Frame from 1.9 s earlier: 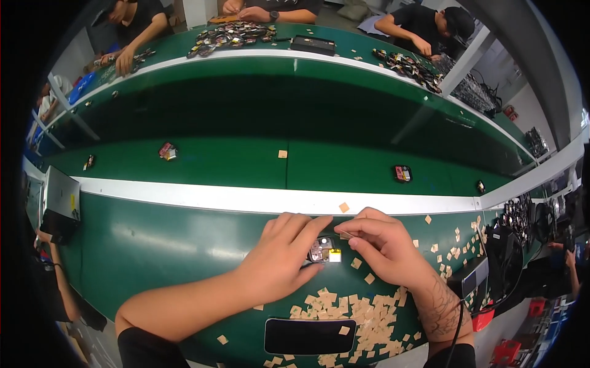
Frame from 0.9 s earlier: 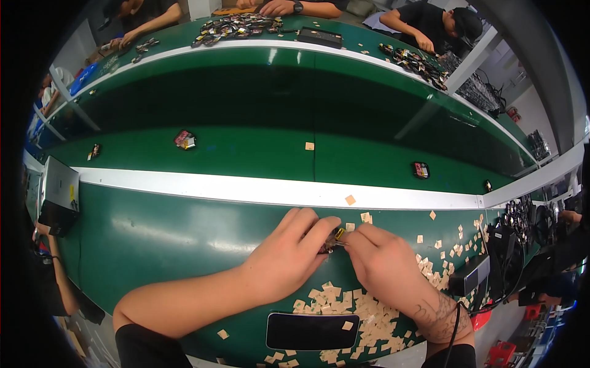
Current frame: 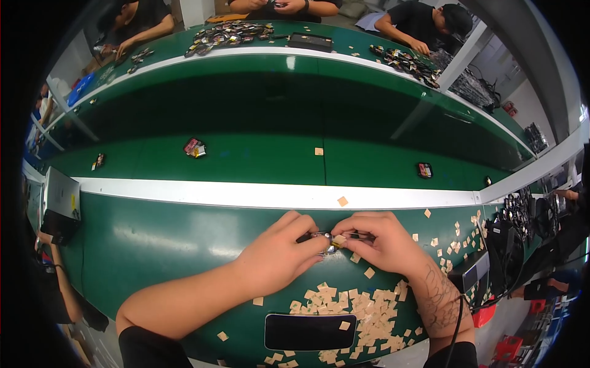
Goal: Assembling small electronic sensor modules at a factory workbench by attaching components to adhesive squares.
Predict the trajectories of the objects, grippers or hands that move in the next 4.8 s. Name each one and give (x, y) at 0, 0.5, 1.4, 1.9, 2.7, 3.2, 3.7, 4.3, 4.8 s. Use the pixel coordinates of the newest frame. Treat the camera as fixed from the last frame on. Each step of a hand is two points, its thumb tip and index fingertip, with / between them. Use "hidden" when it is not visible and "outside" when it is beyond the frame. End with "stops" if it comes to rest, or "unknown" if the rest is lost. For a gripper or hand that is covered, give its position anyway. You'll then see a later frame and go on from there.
small black electronic module: (324, 243) (325, 249) (318, 248) (338, 247) (389, 179) (412, 180) stops
small black electronic module: (195, 148) (195, 148) (195, 148) (195, 148) (195, 148) (265, 147) (284, 155) (321, 222) (298, 226)
black metal tweezers: (358, 236) (349, 246) (344, 241) (347, 237) (383, 194) (366, 195) (350, 196) (339, 224) (331, 234)
left hand: (317, 261)/(325, 246) (318, 259)/(322, 243) (319, 258)/(319, 237) (317, 252)/(322, 230) (309, 240)/(315, 211) (261, 179)/(262, 148) (264, 164)/(275, 142) (292, 234)/(307, 206) (299, 246)/(313, 213)
right hand: (345, 243)/(337, 229) (339, 247)/(330, 233) (331, 242)/(327, 233) (330, 242)/(329, 229) (375, 192)/(380, 181) (365, 199)/(366, 179) (351, 201)/(352, 192) (341, 228)/(335, 220) (336, 244)/(330, 236)

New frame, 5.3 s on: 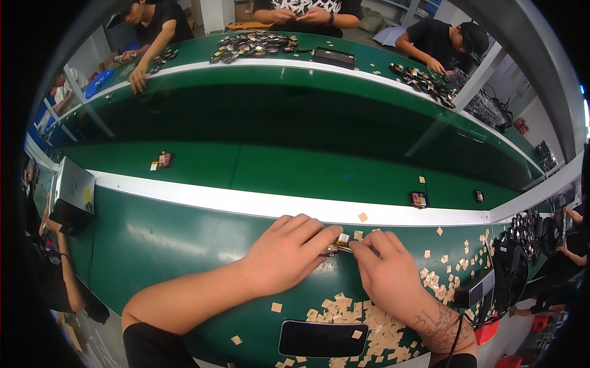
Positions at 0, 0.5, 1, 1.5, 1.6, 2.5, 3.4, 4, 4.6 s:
small black electronic module: (333, 247) (329, 246) (337, 248) (332, 244) (333, 245) (339, 255) (338, 258) (342, 261) (343, 262)
black metal tweezers: (347, 249) (350, 243) (363, 240) (351, 245) (352, 244) (370, 243) (368, 252) (357, 259) (356, 256)
left hand: (321, 260)/(338, 232) (322, 259)/(335, 231) (324, 264)/(337, 235) (321, 259)/(332, 226) (321, 260)/(333, 227) (323, 269)/(337, 240) (321, 275)/(332, 261) (321, 274)/(328, 257) (320, 274)/(327, 257)
right hand: (363, 264)/(353, 245) (358, 249)/(357, 242) (354, 251)/(353, 229) (359, 253)/(356, 242) (359, 252)/(356, 242) (350, 249)/(353, 234) (351, 261)/(344, 248) (342, 260)/(338, 248) (341, 261)/(337, 246)

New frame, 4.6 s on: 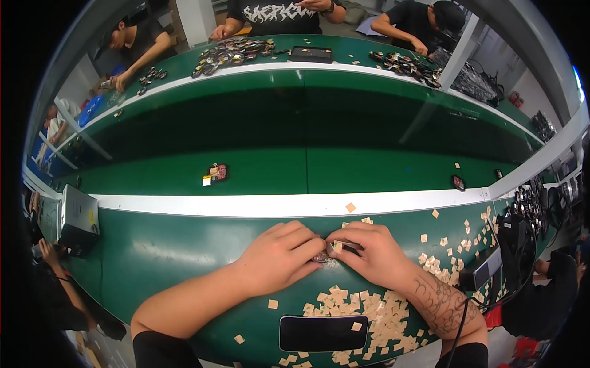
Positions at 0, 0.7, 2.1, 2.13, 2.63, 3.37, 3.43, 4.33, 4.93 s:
small black electronic module: (324, 253) (331, 257) (367, 251) (367, 252) (343, 165) stops
small black electronic module: (218, 173) (218, 173) (218, 173) (218, 173) (258, 201) (329, 245) (326, 247) (323, 247) (322, 248)
black metal tweezers: (349, 247) (338, 247) (363, 222) (364, 222) (367, 215) (363, 224) (355, 231) (342, 245) (350, 241)
left hand: (316, 268)/(319, 251) (314, 268)/(320, 250) (311, 264)/(326, 252) (311, 264)/(327, 251) (283, 177)/(294, 143) (314, 267)/(325, 221) (312, 266)/(325, 218) (317, 260)/(331, 215) (320, 263)/(332, 218)
right hand: (334, 254)/(329, 239) (332, 252)/(327, 244) (353, 217)/(352, 219) (354, 216)/(352, 218) (358, 213)/(353, 209) (354, 223)/(349, 217) (350, 231)/(345, 224) (350, 255)/(348, 249) (338, 245)/(338, 228)

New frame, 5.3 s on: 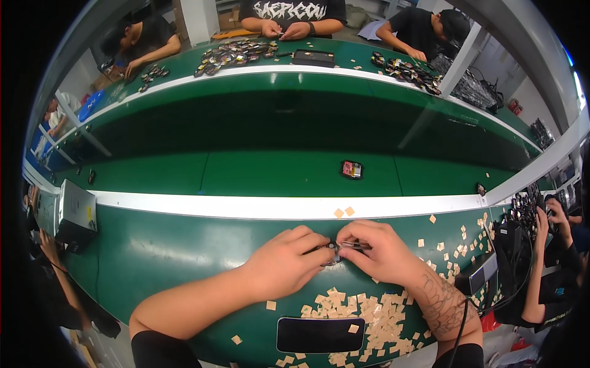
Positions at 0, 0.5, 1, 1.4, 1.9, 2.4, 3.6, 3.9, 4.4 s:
small black electronic module: (329, 254) (328, 254) (328, 256) (327, 256) (332, 258) (336, 255) (359, 170) stops
black metal tweezers: (354, 246) (344, 252) (355, 251) (351, 254) (352, 248) (350, 250) (337, 256) (341, 254) (348, 254)
left hand: (319, 268)/(329, 257) (318, 270)/(329, 255) (319, 269)/(327, 254) (319, 270)/(327, 250) (314, 270)/(323, 251) (322, 265)/(321, 247) (316, 258)/(322, 233) (315, 258)/(318, 247) (318, 260)/(316, 251)
right hand: (343, 252)/(342, 238) (343, 257)/(336, 246) (342, 256)/(337, 246) (339, 256)/(336, 248) (338, 250)/(338, 241) (334, 255)/(333, 247) (336, 259)/(332, 243) (335, 258)/(331, 249) (336, 258)/(333, 251)

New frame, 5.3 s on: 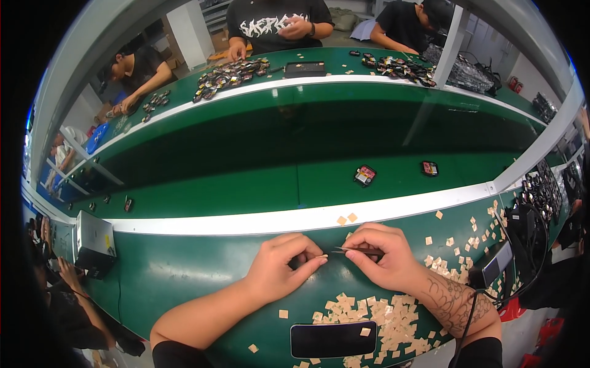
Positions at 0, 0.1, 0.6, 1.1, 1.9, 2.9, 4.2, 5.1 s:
black metal tweezers: (361, 251) (359, 252) (352, 255) stops
right hand: (348, 254)/(345, 248) (346, 257)/(344, 250) (346, 259)/(343, 252) (344, 259)/(341, 252) (342, 262)/(338, 256) (342, 265)/(338, 257) (340, 264)/(337, 258) (344, 260)/(341, 253)

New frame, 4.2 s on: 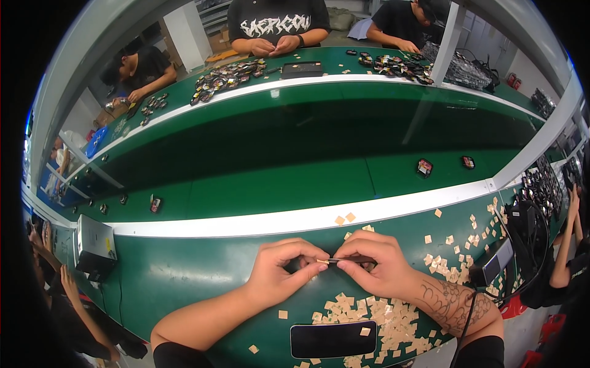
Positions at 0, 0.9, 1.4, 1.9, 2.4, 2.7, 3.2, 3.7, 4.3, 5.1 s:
small black electronic module: (156, 205) (156, 205) (156, 205) (156, 205) (156, 205) (156, 205) (156, 205) (156, 205) (196, 203) (274, 267)
black metal tweezers: (351, 260) (349, 257) (348, 258) (348, 261) (350, 255) (350, 259) (365, 244) (364, 232) (363, 233) (340, 265)
tan adhesive square: (324, 262) (322, 258) (323, 259) (323, 262) (322, 257) (324, 260) (326, 270) (327, 281) stops
left hand: (323, 266)/(325, 258) (317, 262)/(319, 258) (319, 263)/(321, 257) (320, 264)/(321, 259) (317, 261)/(318, 258) (322, 262)/(320, 258) (328, 261)/(329, 255) (274, 215)/(269, 214) (214, 202)/(198, 182) (323, 283)/(326, 247)
right hand: (339, 264)/(336, 258) (343, 260)/(339, 253) (342, 261)/(339, 254) (341, 263)/(338, 257) (344, 258)/(341, 251) (342, 261)/(340, 254) (354, 248)/(350, 242) (355, 236)/(352, 232) (352, 237)/(348, 232) (350, 271)/(345, 264)

